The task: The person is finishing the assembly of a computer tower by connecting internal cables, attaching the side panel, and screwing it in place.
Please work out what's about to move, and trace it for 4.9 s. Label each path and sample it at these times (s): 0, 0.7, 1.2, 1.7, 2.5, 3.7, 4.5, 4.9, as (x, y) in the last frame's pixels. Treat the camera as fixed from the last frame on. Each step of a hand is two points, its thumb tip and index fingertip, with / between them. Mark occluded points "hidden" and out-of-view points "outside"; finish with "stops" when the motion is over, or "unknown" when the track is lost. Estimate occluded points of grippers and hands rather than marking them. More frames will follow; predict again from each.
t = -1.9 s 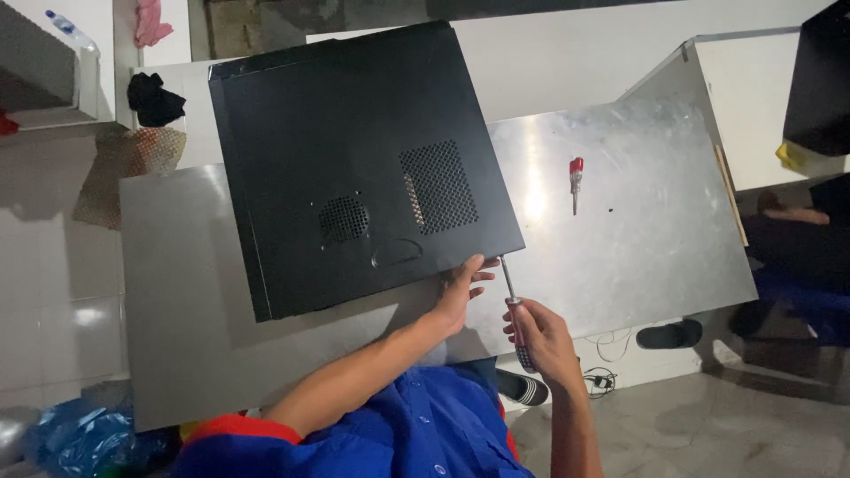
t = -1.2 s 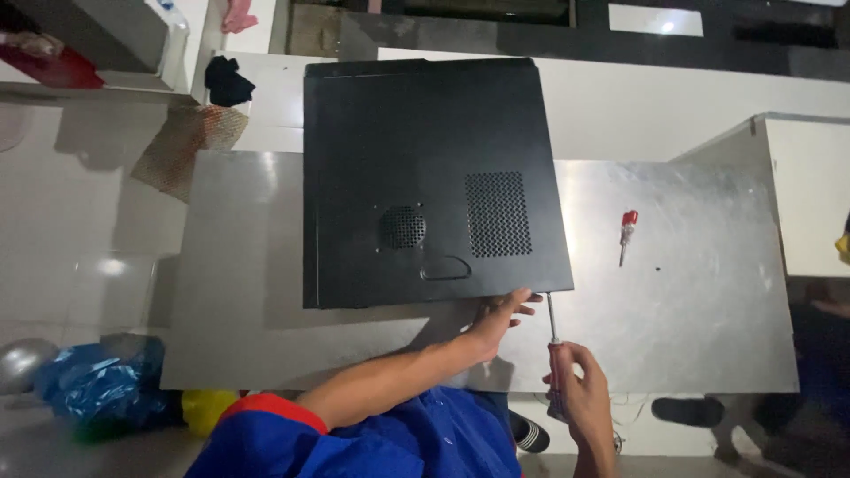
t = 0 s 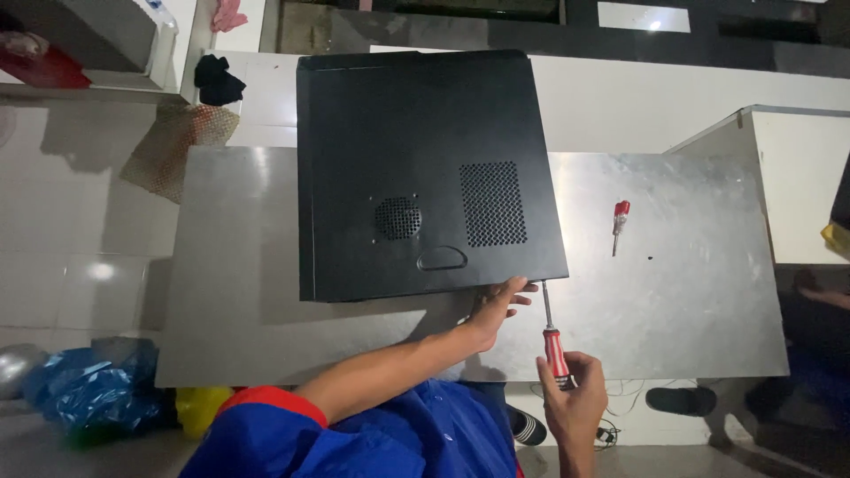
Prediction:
large screwdriver with red, white and black handle: (552, 345) (554, 343) (555, 341) (550, 343) (655, 279) (442, 313) (362, 353) (367, 348)
small dark screw: (649, 258) (649, 258) (649, 258) (649, 258) (649, 258) (409, 319) (306, 329) (322, 319)
left hand: (521, 278)/(532, 285) (522, 277)/(531, 285) (522, 277)/(531, 286) (521, 276)/(529, 287) (504, 273)/(517, 283) (414, 327)/(415, 328) (310, 324)/(315, 323) (325, 312)/(326, 312)
right hand: (542, 362)/(563, 359) (558, 346)/(550, 346) (558, 353)/(555, 353) (550, 349)/(549, 353) (630, 276)/(642, 281) (409, 337)/(411, 321) (358, 363)/(350, 349) (361, 355)/(355, 344)

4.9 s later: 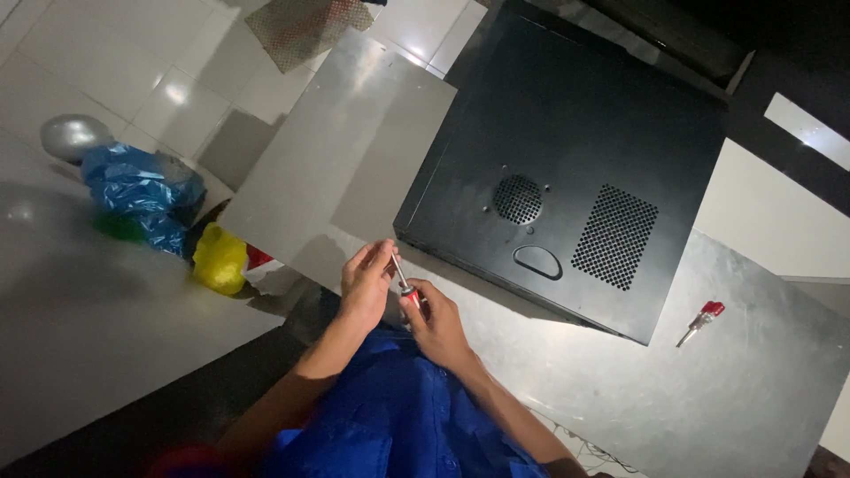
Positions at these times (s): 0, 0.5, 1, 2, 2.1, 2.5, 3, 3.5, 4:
large screwdriver with red, white and black handle: (410, 297) (405, 309) stops
small dark screw: (392, 251) (408, 248) (430, 250) stops
left hand: (388, 245)/(388, 245) (406, 244)/(407, 247) (427, 250)/(426, 252) (430, 247)/(423, 251) (429, 247)/(422, 251) (430, 256)/(430, 260) (429, 253)/(425, 260) (423, 226)/(415, 254) (430, 228)/(417, 259)

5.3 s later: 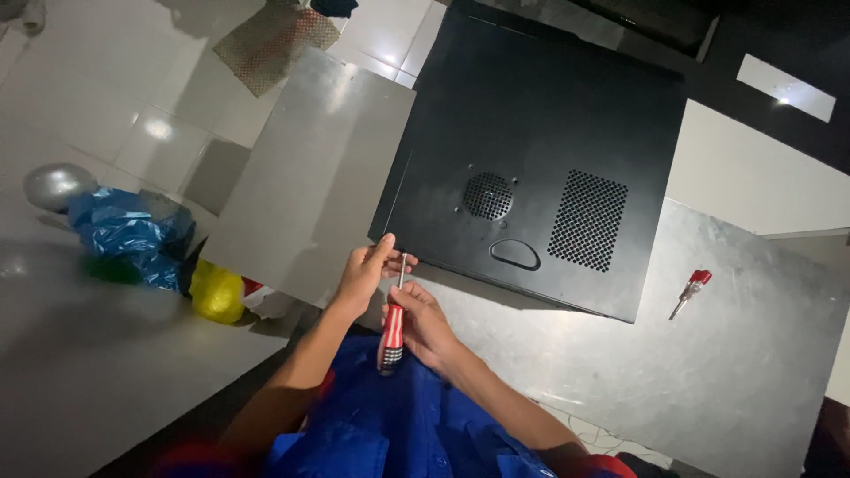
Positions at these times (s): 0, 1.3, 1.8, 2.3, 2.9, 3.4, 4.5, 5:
large screwdriver with red, white and black handle: (394, 317) (371, 315) (375, 314) (385, 314) (380, 314) (381, 315) (380, 312) (567, 339)
left hand: (394, 233)/(405, 256) (406, 262)/(404, 266) (407, 264)/(402, 266) (404, 260)/(408, 263) (404, 260)/(405, 261) (410, 255)/(407, 259) (402, 245)/(404, 255) (351, 215)/(352, 216)
right hand: (392, 289)/(395, 296) (374, 290)/(383, 293) (378, 281)/(378, 291) (384, 285)/(385, 288) (381, 285)/(385, 289) (381, 280)/(382, 286) (382, 276)/(387, 281) (570, 310)/(569, 312)

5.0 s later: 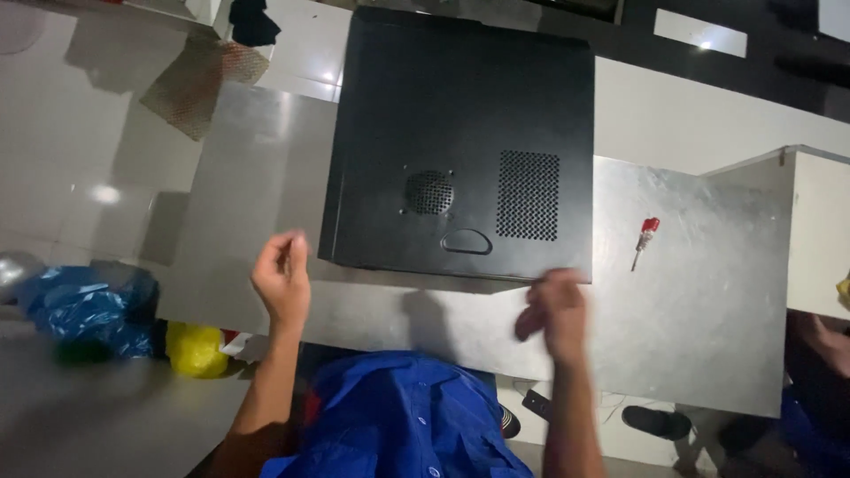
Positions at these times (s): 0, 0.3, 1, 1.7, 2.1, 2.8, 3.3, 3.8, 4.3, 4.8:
black computer tower: (462, 146) (469, 149) (464, 151) (457, 146) (428, 130) (405, 109) (439, 112) (449, 114) (444, 127) (454, 144)
large screwdriver with red, white and black handle: (537, 313) (624, 314) (633, 322) stops
left hand: (304, 241)/(305, 242) (345, 226)/(340, 224) (336, 209)/(340, 203) (319, 174)/(327, 185) (278, 141)/(278, 153) (288, 56)/(278, 9) (400, 121)/(394, 41) (403, 145)/(401, 57) (254, 80)/(241, 36) (223, 88)/(253, 86)
right hand: (536, 284)/(537, 287) (621, 289)/(624, 293) (609, 204)/(583, 199) (602, 234)/(563, 221) (546, 246)/(517, 225) (481, 249)/(473, 244) (466, 253)/(452, 273) (443, 256)/(445, 269) (694, 91)/(671, 60) (654, 134)/(654, 139)

